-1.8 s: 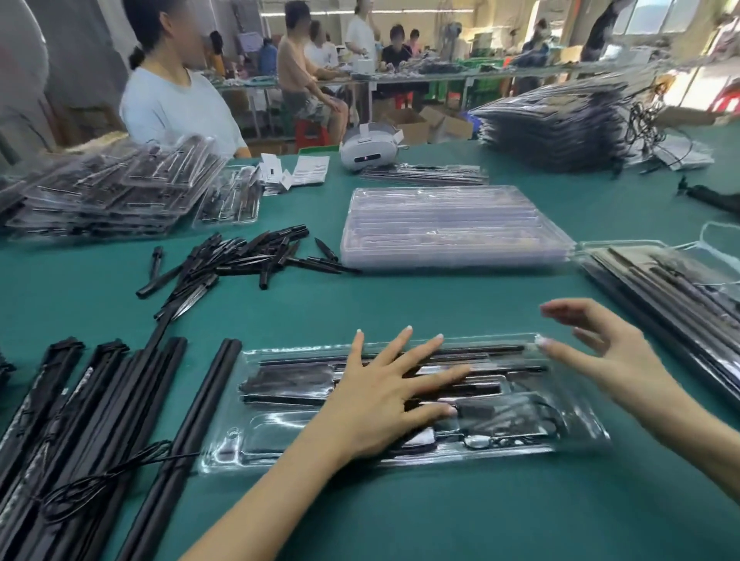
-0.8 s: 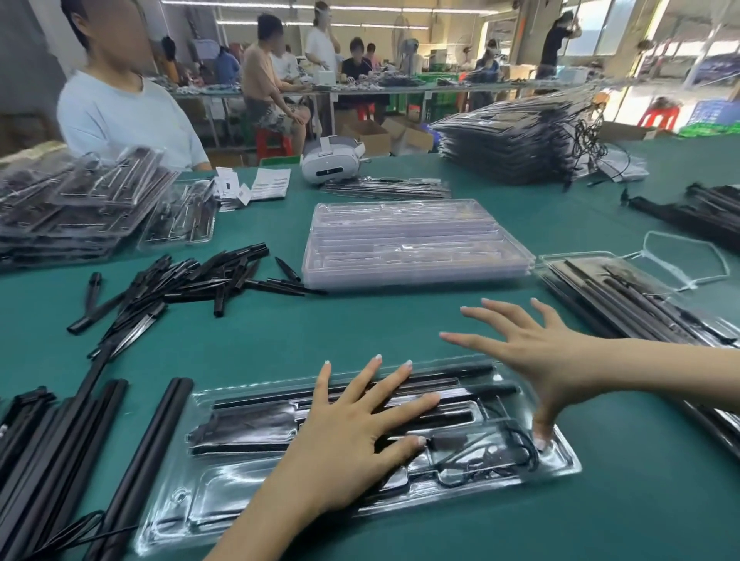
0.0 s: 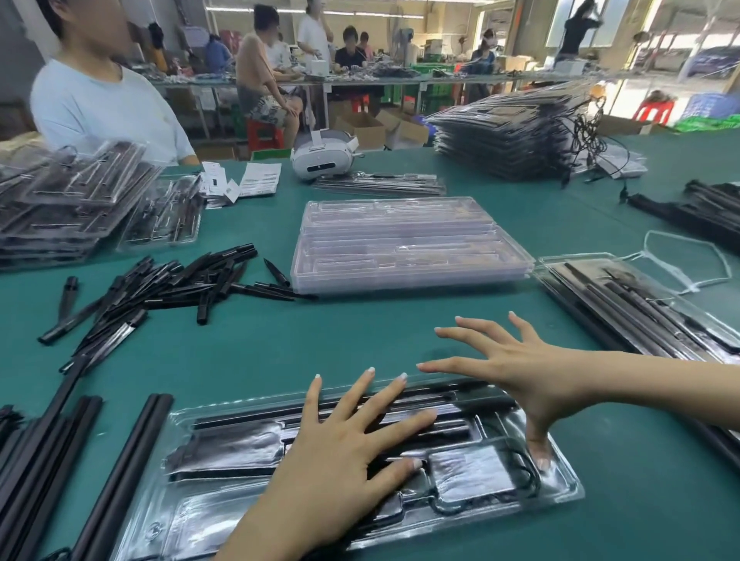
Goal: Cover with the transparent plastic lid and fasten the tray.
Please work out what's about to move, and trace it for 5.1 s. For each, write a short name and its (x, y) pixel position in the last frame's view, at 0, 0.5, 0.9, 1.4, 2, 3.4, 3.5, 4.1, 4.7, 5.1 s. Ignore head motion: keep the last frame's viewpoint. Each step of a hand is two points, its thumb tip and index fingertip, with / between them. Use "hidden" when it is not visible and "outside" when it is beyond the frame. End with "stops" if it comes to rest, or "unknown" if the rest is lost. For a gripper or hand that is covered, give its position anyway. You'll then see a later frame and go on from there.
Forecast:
clear plastic tray filled with black parts: (353, 471) (354, 465) (357, 460) (353, 464) (350, 468) (364, 457) (363, 457) (369, 459) (375, 457) (358, 473)
left hand: (424, 461)/(441, 407) (518, 469)/(529, 426) (519, 472)/(541, 425) (528, 461)/(551, 436) (484, 435)/(509, 397) (369, 529)/(356, 503) (377, 540)/(352, 501) (312, 492)/(338, 444) (138, 466)/(136, 382) (150, 505)/(156, 401)
right hand: (533, 465)/(421, 361) (532, 460)/(433, 355) (533, 465)/(439, 361) (522, 446)/(435, 357) (531, 459)/(432, 362) (363, 484)/(360, 365) (365, 483)/(360, 366) (354, 489)/(347, 372) (134, 532)/(184, 373) (147, 543)/(182, 425)

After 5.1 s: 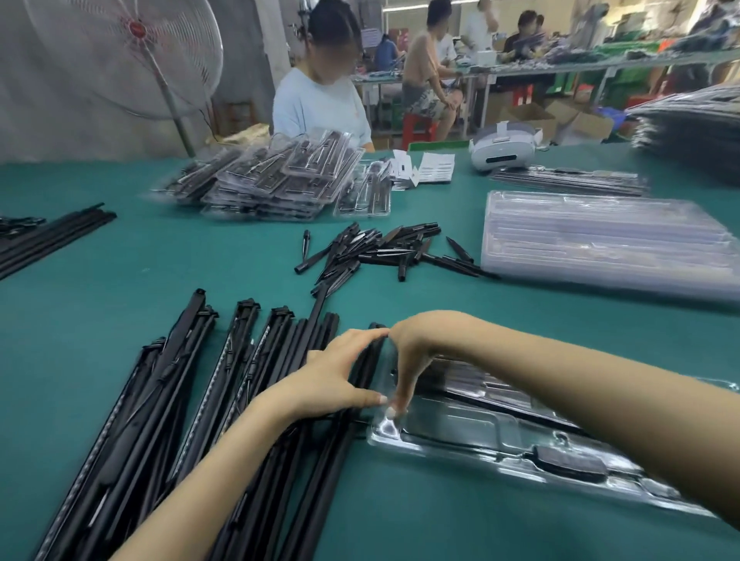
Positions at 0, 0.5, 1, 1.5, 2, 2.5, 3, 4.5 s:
clear plastic tray filled with black parts: (555, 430) (549, 428) (549, 424) (548, 415) (557, 423) (574, 420) (595, 406) (533, 500)
left hand: (387, 394)/(392, 325) (394, 404)/(374, 329) (409, 422)/(373, 340) (407, 417)/(363, 346) (379, 420)/(371, 388) (395, 424)/(380, 394) (430, 409)/(422, 409) (415, 415)/(407, 387)
right hand: (385, 418)/(392, 351) (390, 424)/(378, 346) (394, 421)/(369, 357) (395, 422)/(357, 365) (385, 399)/(387, 316) (422, 362)/(425, 333) (442, 357)/(431, 317) (419, 407)/(435, 409)

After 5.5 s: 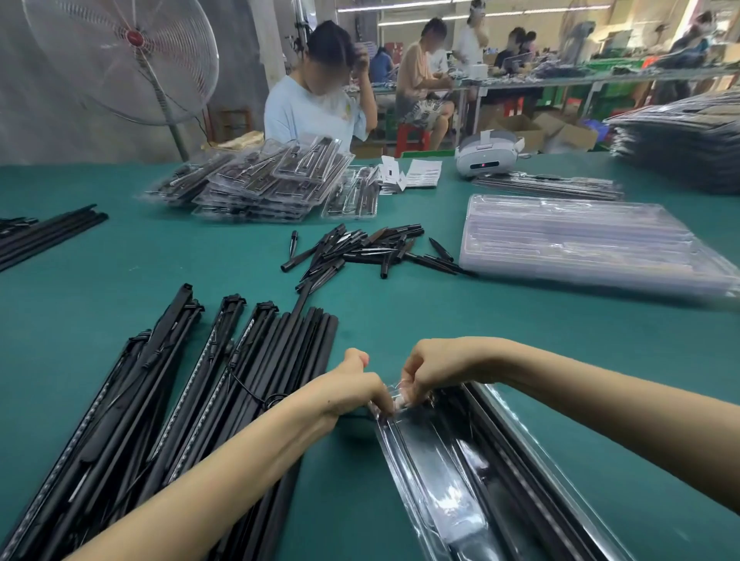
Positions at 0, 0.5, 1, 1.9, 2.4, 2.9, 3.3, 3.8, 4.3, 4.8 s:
clear plastic tray filled with black parts: (499, 492) (502, 501) (497, 491) (480, 475) (466, 397) (732, 202) (715, 299) outside outside outside
left hand: (393, 406)/(368, 361) (387, 410)/(363, 358) (395, 416)/(379, 370) (406, 377)/(405, 393) (407, 323)/(402, 340) (469, 239)/(479, 245) outside outside outside (521, 303)/(527, 260)
right hand: (401, 402)/(409, 404) (388, 405)/(402, 408) (392, 393)/(394, 395) (444, 346)/(436, 344) unknown

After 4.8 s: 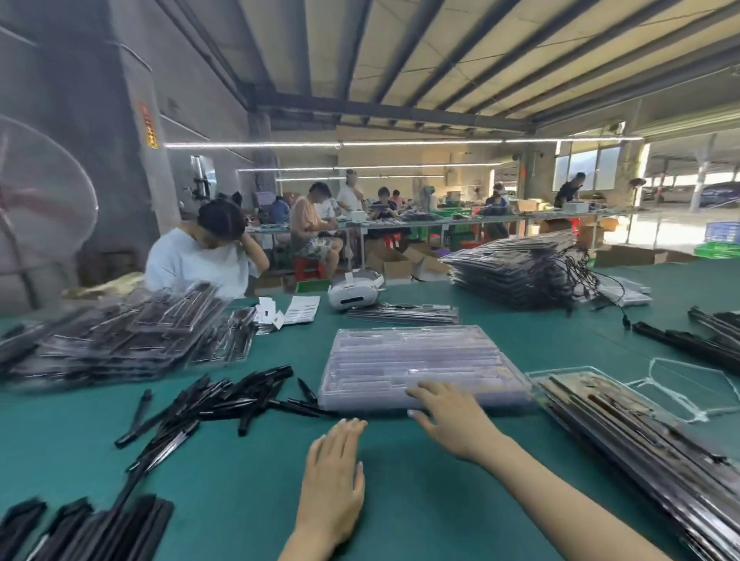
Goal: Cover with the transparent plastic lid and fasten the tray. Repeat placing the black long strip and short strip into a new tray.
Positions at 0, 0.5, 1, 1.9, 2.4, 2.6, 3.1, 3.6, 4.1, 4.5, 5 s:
empty clear plastic clamshell tray: (419, 359) (419, 359) (419, 359) (419, 359) (419, 359) (419, 359) (419, 359) (414, 356) (411, 358) (401, 353) (438, 217)
stack of empty clear plastic trays: (419, 370) (419, 370) (419, 370) (419, 370) (419, 370) (419, 370) (419, 370) (419, 370) (412, 367) (400, 367) (399, 368)
left hand: (363, 445)/(361, 400) (365, 485)/(363, 406) (364, 477)/(372, 410) (349, 483)/(366, 424) (345, 439)/(359, 385) (346, 437)/(358, 385) (354, 431)/(361, 383) (382, 407)/(367, 390) (368, 403)/(361, 376) (394, 415)/(380, 369) (390, 411)/(382, 371)
right hand: (409, 404)/(404, 380) (374, 393)/(374, 389) (372, 389)/(376, 391) (377, 384)/(384, 397) (382, 384)/(384, 397) (381, 383)/(381, 396) (382, 383)/(381, 396) (392, 339)/(385, 340) (388, 365)/(397, 368) (368, 342)/(378, 354) (449, 156)/(442, 169)

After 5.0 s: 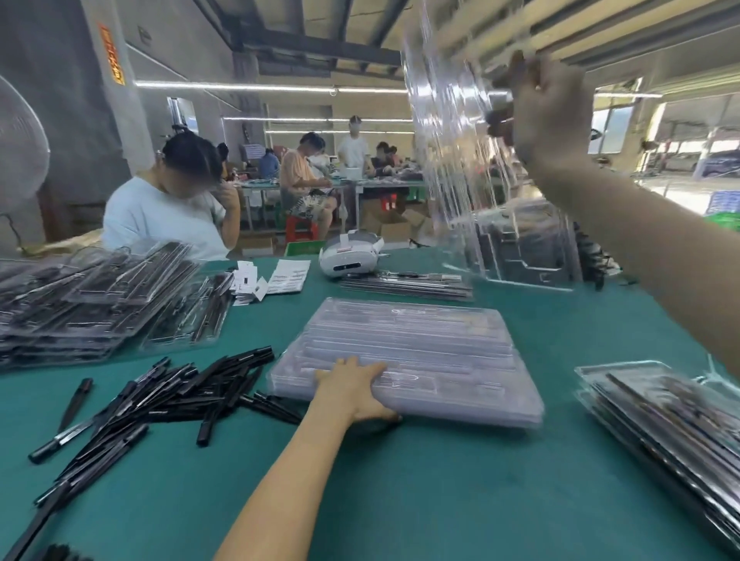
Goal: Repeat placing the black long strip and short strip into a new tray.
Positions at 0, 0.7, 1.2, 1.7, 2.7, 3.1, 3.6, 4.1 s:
empty clear plastic clamshell tray: (486, 150) (416, 518) outside outside outside stops
left hand: (396, 414)/(385, 360) (179, 468)/(190, 446) outside (67, 502)/(57, 548) outside outside outside (243, 431)/(237, 413)
right hand: (515, 45)/(495, 75) outside outside outside outside outside outside outside

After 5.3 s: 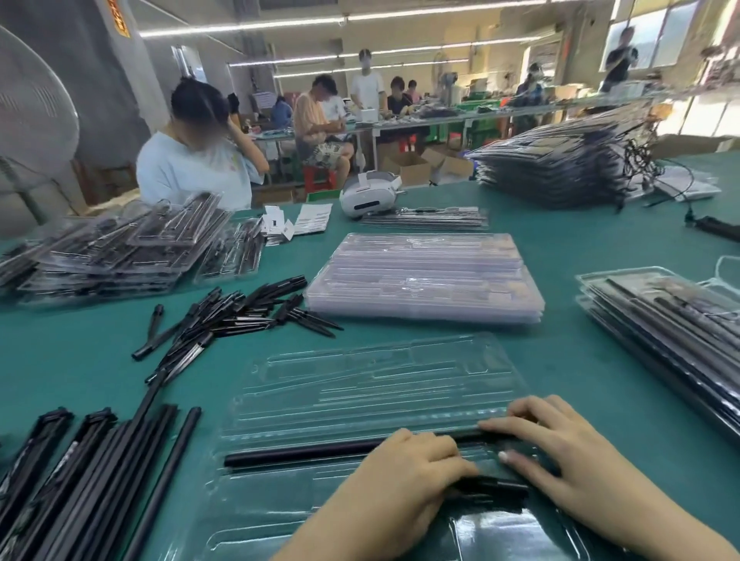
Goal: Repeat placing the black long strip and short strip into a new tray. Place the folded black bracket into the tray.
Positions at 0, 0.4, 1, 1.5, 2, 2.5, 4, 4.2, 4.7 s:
long black rod: (364, 448) (369, 448) (380, 460) stops
short black pointed stake: (480, 489) (451, 493) (441, 500) stops
folded black bracket with cable: (58, 486) (58, 486) (58, 486) (58, 486) (4, 557) outside (308, 284) hidden hidden
left hand: (454, 493)/(483, 474) (461, 549)/(453, 522) (250, 414)/(258, 383) (39, 459)/(30, 460) (59, 451)/outside (90, 426)/(84, 516) (178, 432)/(185, 388) unknown
right hand: (498, 449)/(477, 429) (501, 452)/(478, 432) (455, 475)/(448, 480) (272, 529)/(285, 523) (239, 541)/(249, 532) outside/(14, 544) (283, 349)/(329, 325) unknown

